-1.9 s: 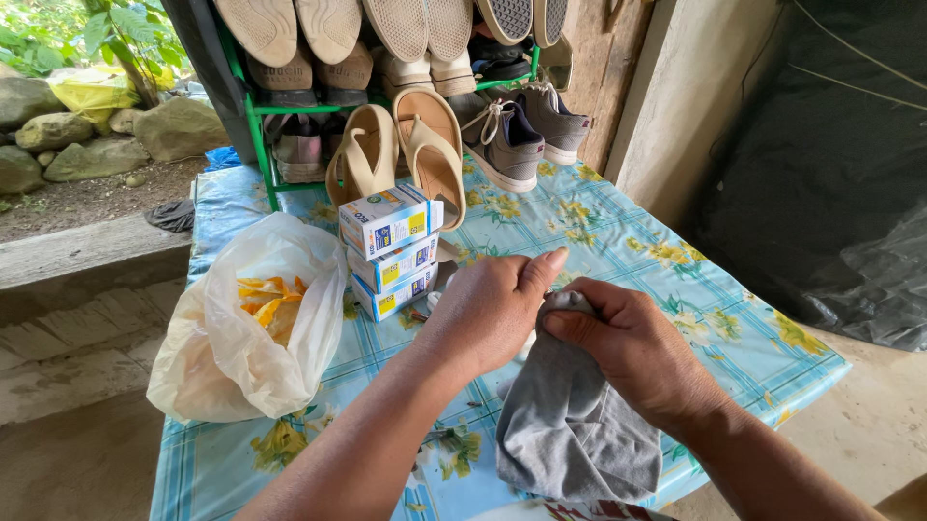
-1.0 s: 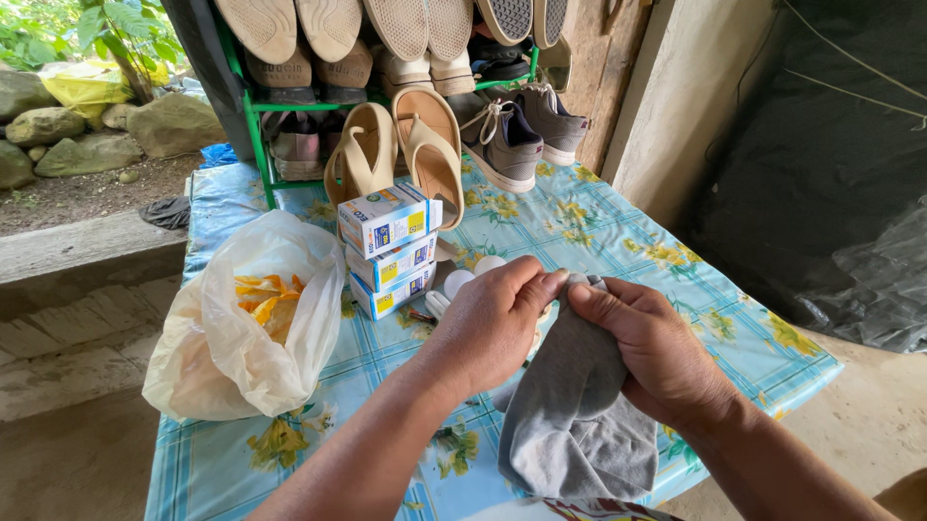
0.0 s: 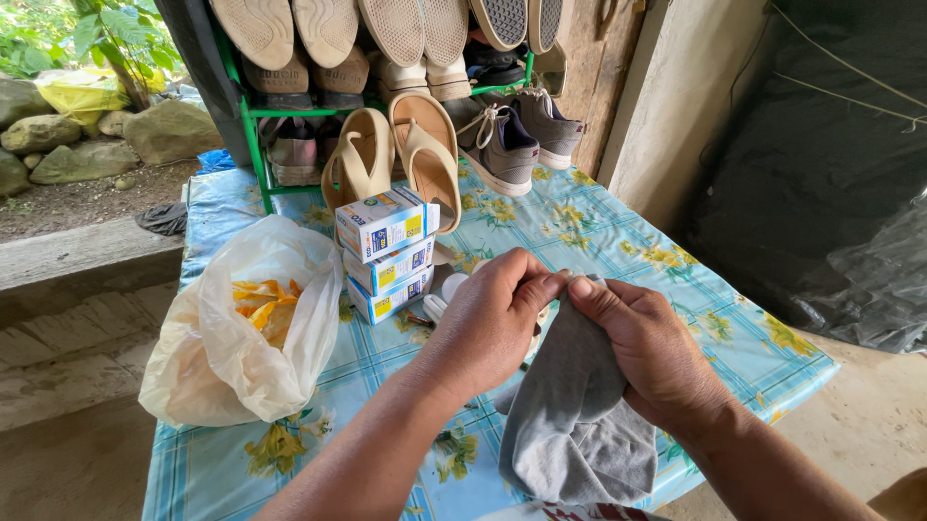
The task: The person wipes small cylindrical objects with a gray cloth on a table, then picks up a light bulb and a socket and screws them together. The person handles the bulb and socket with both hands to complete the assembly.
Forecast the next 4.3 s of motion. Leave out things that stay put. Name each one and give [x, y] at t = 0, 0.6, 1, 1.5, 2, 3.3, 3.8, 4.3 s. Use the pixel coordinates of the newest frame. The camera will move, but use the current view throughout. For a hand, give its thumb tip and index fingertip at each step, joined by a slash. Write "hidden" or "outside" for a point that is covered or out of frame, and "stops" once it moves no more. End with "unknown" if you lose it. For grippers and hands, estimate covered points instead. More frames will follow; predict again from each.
small orange and black battery: hidden hidden hidden [559, 305] [558, 330] hidden [563, 294] hidden
left hand: [562, 273]/[547, 282] [547, 269]/[532, 309] [552, 290]/[554, 303] [545, 313]/[544, 305] [544, 330]/[544, 324] [557, 274]/[537, 306] [566, 303]/[564, 297] [554, 308]/[558, 297]
right hand: [584, 281]/[550, 302] [558, 309]/[546, 327] [590, 275]/[566, 293] [604, 270]/[570, 281] [614, 268]/[586, 272] [574, 297]/[567, 307] [592, 283]/[571, 292] [603, 268]/[568, 277]

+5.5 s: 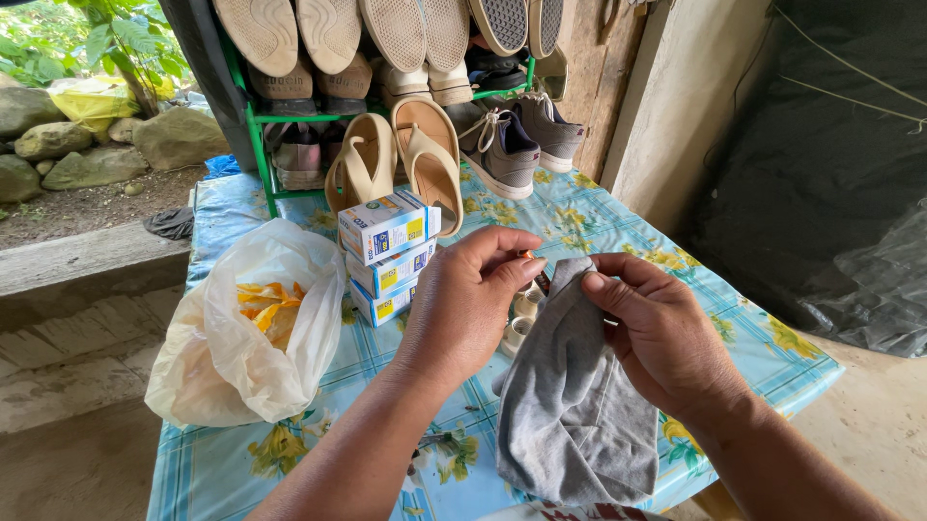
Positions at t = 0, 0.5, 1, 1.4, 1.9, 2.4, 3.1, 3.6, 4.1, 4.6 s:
small orange and black battery: [527, 256] [548, 269] [549, 275] [550, 279] [551, 285] [548, 285] [544, 285] [550, 282] [556, 278] [563, 269]
left hand: [538, 264]/[538, 251] [556, 282]/[547, 269] [557, 272]/[534, 284] [559, 256]/[535, 294] [554, 249]/[537, 293] [557, 261]/[544, 267] [549, 243]/[528, 304] [554, 257]/[548, 279] [539, 248]/[545, 286] [545, 249]/[554, 273]
right hand: [597, 272]/[577, 268] [565, 303]/[549, 288] [563, 297]/[554, 305] [555, 289]/[552, 309] [562, 298]/[552, 313] [566, 290]/[554, 311] [555, 303]/[552, 313] [580, 286]/[561, 305] [578, 302]/[552, 300] [595, 286]/[565, 288]

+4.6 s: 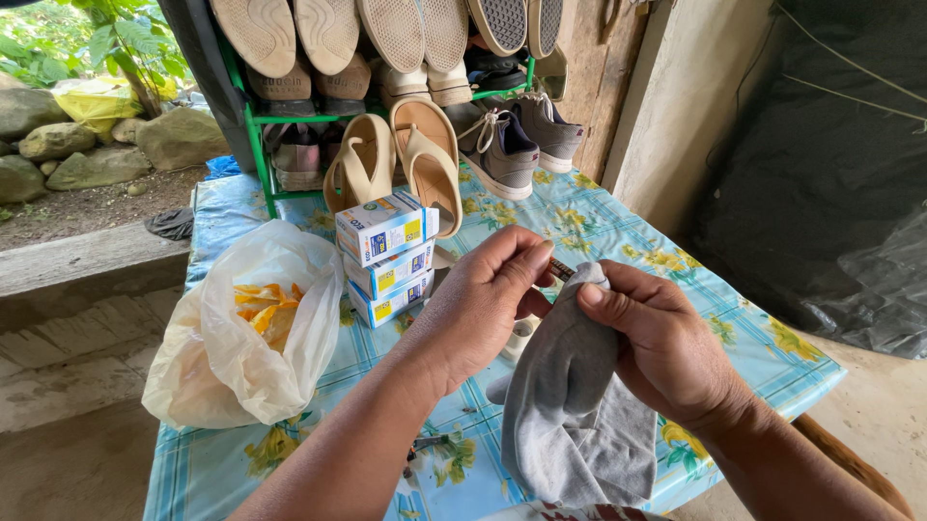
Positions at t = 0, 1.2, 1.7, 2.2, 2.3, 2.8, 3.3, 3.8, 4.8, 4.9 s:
left hand: [541, 249]/[550, 274] [545, 255]/[535, 291] [552, 279]/[525, 307] [560, 279]/[546, 287] [560, 277]/[540, 288] [545, 258]/[528, 302] [559, 264]/[551, 301] [549, 251]/[533, 301] [553, 255]/[534, 297] [559, 253]/[546, 285]
right hand: [592, 287]/[562, 289] [582, 281]/[560, 295] [553, 320]/[545, 328] [561, 300]/[545, 316] [563, 299]/[546, 318] [549, 298]/[553, 315] [574, 280]/[584, 274] [547, 306]/[537, 285] [560, 284]/[547, 311] [567, 274]/[556, 308]

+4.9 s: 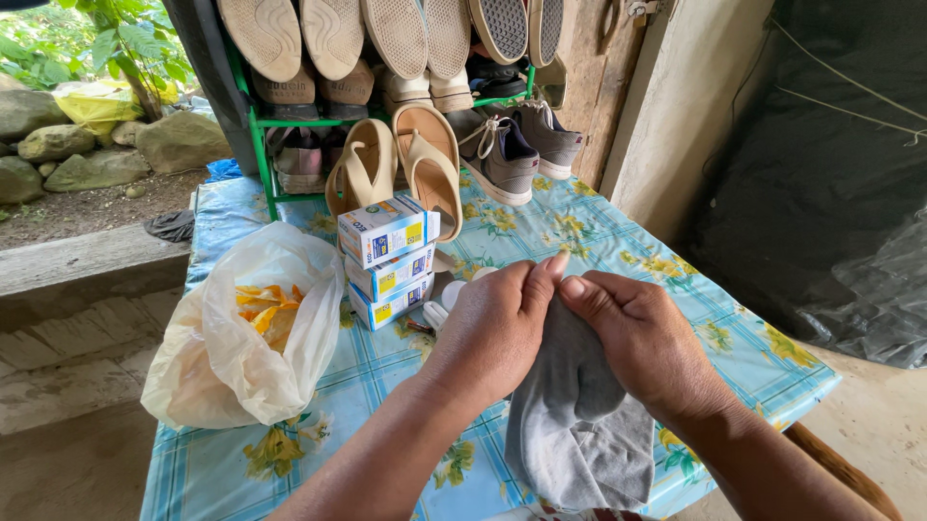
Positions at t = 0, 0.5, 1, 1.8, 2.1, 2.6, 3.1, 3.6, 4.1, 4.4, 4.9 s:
small orange and black battery: hidden hidden hidden hidden [547, 286] [555, 271] [549, 271] [535, 265] [550, 259] [549, 266] [550, 277]
left hand: [559, 257]/[546, 289] [554, 278]/[547, 294] [553, 259]/[530, 305] [557, 268]/[528, 291] [548, 249]/[521, 289] [551, 253]/[553, 278] [540, 251]/[549, 283] [522, 245]/[543, 261] [536, 239]/[555, 245] [540, 246]/[554, 252] [539, 258]/[552, 271]
right hand: [567, 278]/[555, 312] [571, 286]/[561, 319] [556, 296]/[550, 311] [556, 301]/[549, 313] [555, 304]/[544, 311] [572, 278]/[563, 318] [564, 299]/[552, 320] [570, 294]/[551, 302] [587, 287]/[566, 296] [586, 290]/[560, 295] [581, 299]/[559, 300]

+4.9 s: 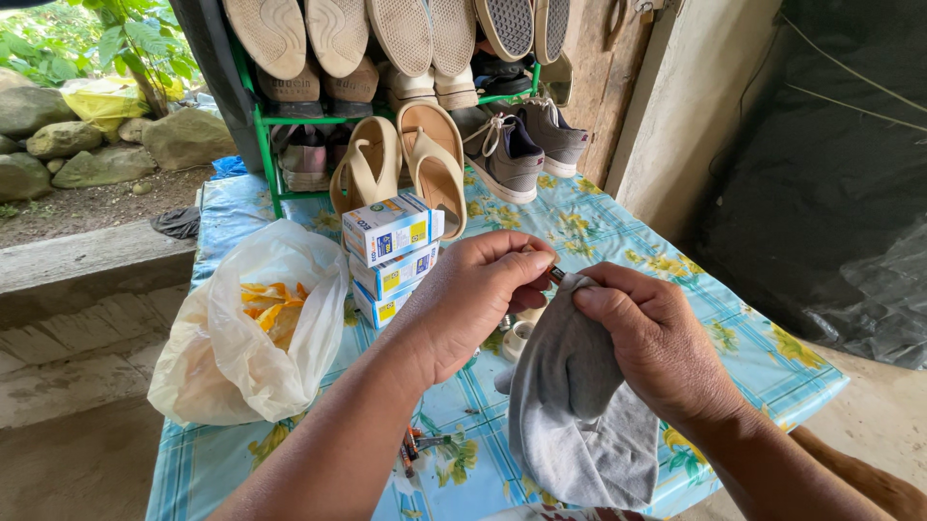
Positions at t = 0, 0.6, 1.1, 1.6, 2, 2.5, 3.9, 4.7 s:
small orange and black battery: [555, 274] [558, 279] [547, 279] [541, 281] [538, 285] [551, 299] hidden hidden
left hand: [544, 255]/[557, 267] [542, 259]/[556, 266] [539, 251]/[535, 287] [533, 246]/[536, 285] [543, 254]/[533, 290] [556, 269]/[540, 304] [560, 275]/[529, 287] [547, 268]/[535, 284]
right hand: [586, 295]/[565, 297] [593, 298]/[567, 299] [585, 292]/[561, 295] [583, 291]/[562, 299] [574, 281]/[558, 281] [574, 267]/[563, 272] [561, 295]/[548, 296] [559, 292]/[543, 301]

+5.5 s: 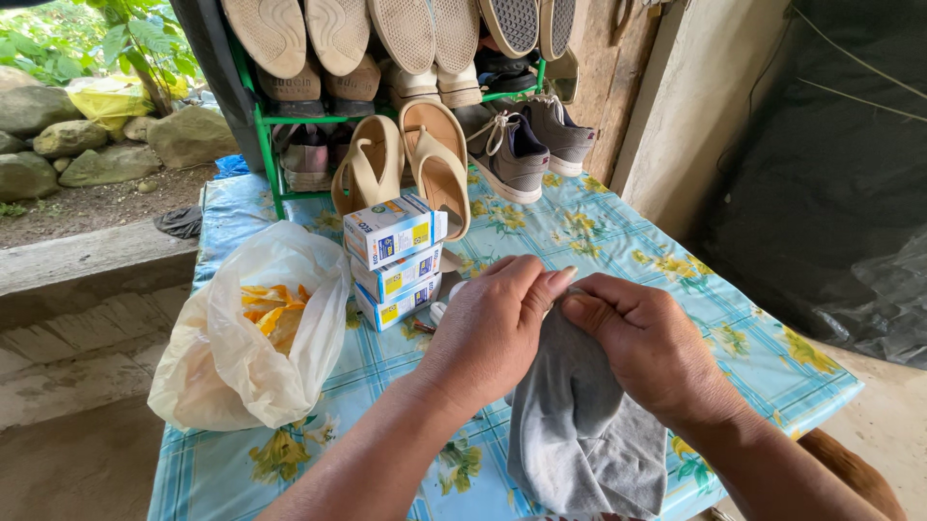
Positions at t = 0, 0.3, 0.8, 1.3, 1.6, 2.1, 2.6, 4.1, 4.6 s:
left hand: [565, 270]/[534, 294] [559, 273]/[528, 307] [554, 269]/[531, 313] [555, 266]/[531, 310] [560, 262]/[539, 296] [561, 271]/[549, 289] [566, 262]/[543, 298] [546, 258]/[541, 258] [557, 273]/[558, 264]
right hand: [566, 297]/[552, 305] [568, 303]/[560, 306] [565, 304]/[560, 305] [567, 301]/[564, 309] [573, 297]/[566, 307] [576, 287]/[574, 306] [600, 272]/[582, 289] [581, 299]/[573, 259] [596, 284]/[601, 265]

